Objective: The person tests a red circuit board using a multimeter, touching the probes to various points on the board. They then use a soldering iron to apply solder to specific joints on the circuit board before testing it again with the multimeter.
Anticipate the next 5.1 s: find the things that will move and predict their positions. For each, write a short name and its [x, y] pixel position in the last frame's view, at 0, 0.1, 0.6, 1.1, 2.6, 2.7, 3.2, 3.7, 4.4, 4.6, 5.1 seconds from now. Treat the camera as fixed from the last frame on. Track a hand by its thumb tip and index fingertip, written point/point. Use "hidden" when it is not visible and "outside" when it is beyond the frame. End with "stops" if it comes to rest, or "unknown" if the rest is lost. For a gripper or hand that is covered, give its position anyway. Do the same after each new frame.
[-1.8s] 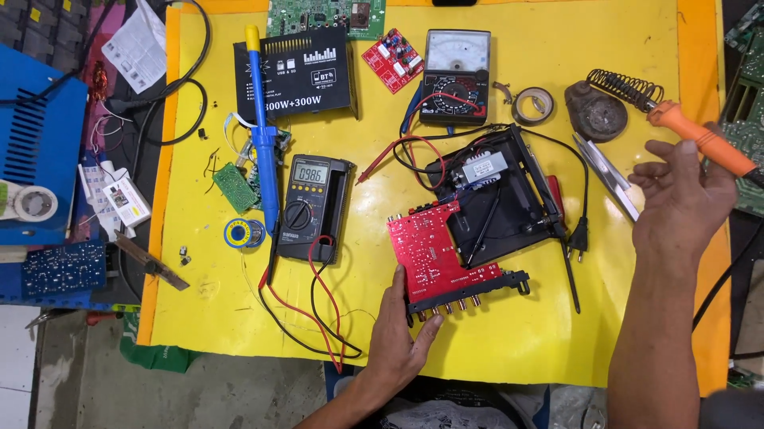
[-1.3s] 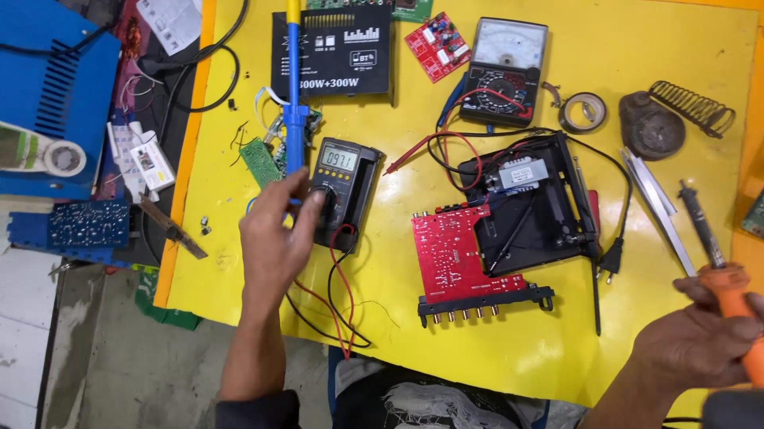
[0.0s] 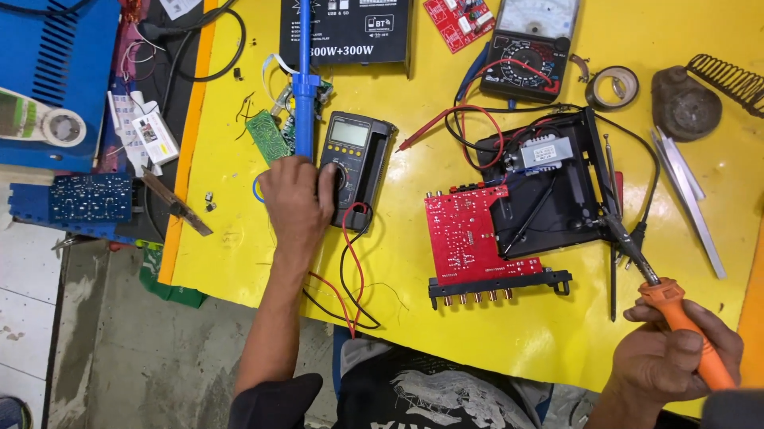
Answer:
red circuit board with black connector panel: [470, 244] [470, 244] [470, 244] [470, 244] [470, 244] [470, 244] [470, 244] [470, 244] [472, 243] [475, 243] [493, 240]
orange soldering iron: [668, 305] [664, 306] [666, 308] [478, 284] [457, 332] [533, 315] [584, 297] [534, 293] [557, 264] [557, 266] [576, 277]
blue spool of solder wire: [260, 188] [255, 189] [205, 196] [398, 365] [91, 402] [187, 338] [390, 241] [384, 243] stops
left hand: [332, 164]/[316, 178] [306, 167]/[291, 169] [222, 187]/[192, 180] [399, 393]/[392, 331] [135, 366]/[86, 337] [206, 353]/[143, 346] [401, 250]/[394, 217] [467, 303]/[469, 293] [429, 240]/[432, 236] [441, 236]/[445, 236] [451, 228]/[463, 231]
right hand: [688, 330]/[693, 304] [685, 335]/[690, 308] [667, 344]/[679, 315] [439, 353]/[471, 300] [437, 359]/[441, 350] [513, 341]/[520, 333] [553, 312]/[570, 311] [512, 311]/[529, 307] [519, 288]/[543, 270] [526, 285]/[544, 269] [535, 294]/[564, 283]

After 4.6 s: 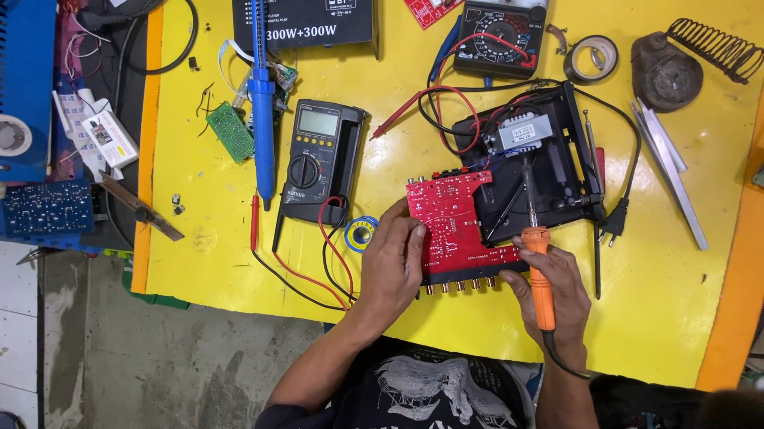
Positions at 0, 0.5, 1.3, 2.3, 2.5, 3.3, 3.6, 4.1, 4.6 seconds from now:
red circuit board with black connector panel: [455, 230] [473, 226] [481, 194] [484, 198] [484, 197] [481, 199] [480, 199] stops
orange soldering iron: [537, 250] [554, 259] [585, 206] [578, 218] [580, 220] [554, 267] [595, 255] [609, 238] [578, 255]
left hand: [418, 226]/[423, 224] [426, 218]/[439, 219] [434, 193]/[446, 194] [426, 198]/[439, 199] [423, 215]/[437, 215] [471, 272]/[469, 265] [440, 227]/[437, 222] [441, 219]/[439, 215] [444, 226]/[443, 223]
right hand: [509, 269]/[525, 253] [518, 277]/[546, 266] [550, 221]/[572, 208] [523, 236]/[561, 217] [524, 240]/[561, 221] [538, 284]/[550, 277] [592, 276]/[614, 252] [598, 252]/[626, 235] [594, 255]/[594, 244]

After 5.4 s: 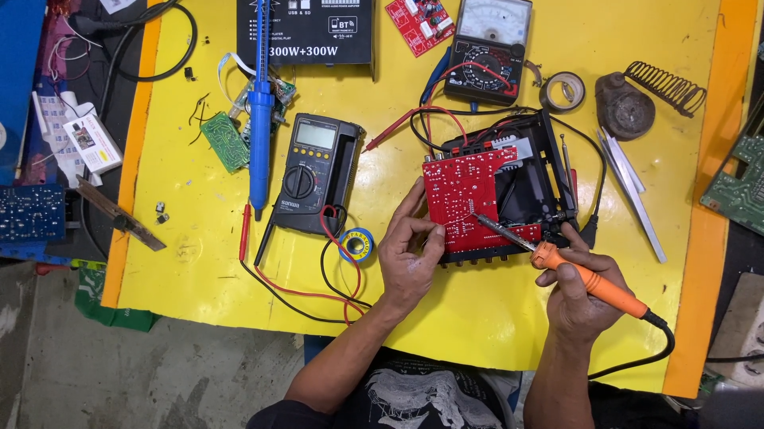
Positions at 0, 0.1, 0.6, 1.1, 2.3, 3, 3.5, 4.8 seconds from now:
left hand: [440, 231]/[438, 227] [440, 231]/[438, 227] [441, 230]/[440, 228] [442, 229]/[440, 227] [450, 236]/[446, 230] [445, 227]/[441, 228] [450, 212]/[445, 218] [451, 215]/[444, 216]

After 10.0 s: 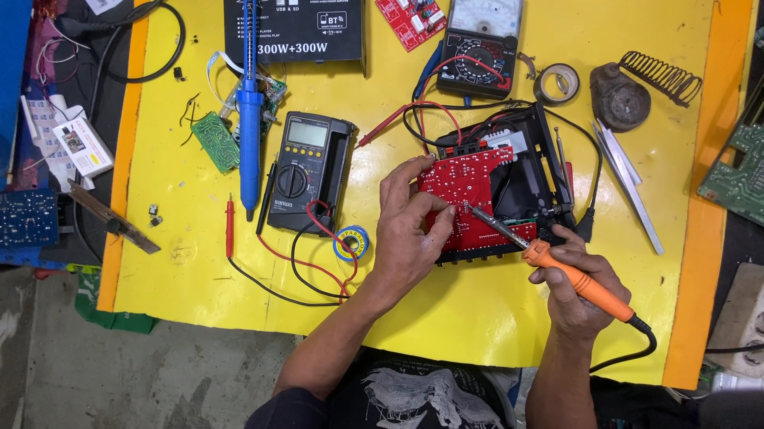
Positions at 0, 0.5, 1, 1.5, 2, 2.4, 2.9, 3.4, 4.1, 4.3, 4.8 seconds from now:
orange soldering iron: [544, 259] [549, 258] [545, 257] [553, 259] [547, 257] [546, 257] [558, 258] [542, 256] [537, 266] [535, 263] [544, 281]
left hand: [451, 206]/[445, 207] [452, 207]/[444, 207] [452, 206]/[447, 207] [451, 205]/[445, 205] [453, 206]/[447, 205] [454, 206]/[447, 204] [452, 205]/[444, 202] [448, 223]/[447, 223] [443, 239]/[436, 242] [438, 229]/[436, 230] [445, 233]/[441, 232]
right hand: [553, 267]/[558, 255] [559, 269]/[562, 255] [555, 268]/[559, 254] [564, 270]/[566, 257] [556, 268]/[560, 254] [555, 268]/[561, 253] [568, 272]/[571, 257] [518, 268]/[529, 258] [522, 285]/[530, 270] [537, 277]/[546, 268] [550, 292]/[558, 286]

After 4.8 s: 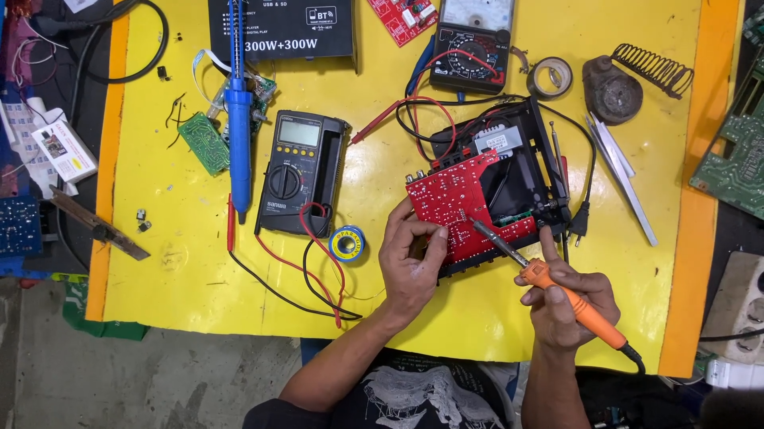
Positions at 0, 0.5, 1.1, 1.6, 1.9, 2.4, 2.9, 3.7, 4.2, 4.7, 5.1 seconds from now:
orange soldering iron: [543, 279] [537, 278] [536, 276] [550, 252] [548, 233] [556, 242] [546, 239] [541, 244] [543, 245] [543, 248] [555, 258]
left hand: [443, 233]/[438, 232] [443, 230]/[439, 229] [445, 230]/[440, 229] [432, 225]/[431, 225] [428, 222]/[427, 223] [423, 212]/[425, 211] [425, 199]/[424, 201] [424, 207]/[423, 207] [418, 209]/[418, 208] [421, 211]/[420, 209] [425, 211]/[423, 210]
right hand: [549, 289]/[557, 283] [541, 287]/[549, 280] [540, 285]/[547, 280] [536, 268]/[551, 256] [520, 248]/[542, 232] [527, 257]/[555, 241] [521, 254]/[542, 237] [514, 257]/[535, 244] [513, 259]/[537, 246] [514, 262]/[537, 248] [532, 274]/[554, 258]

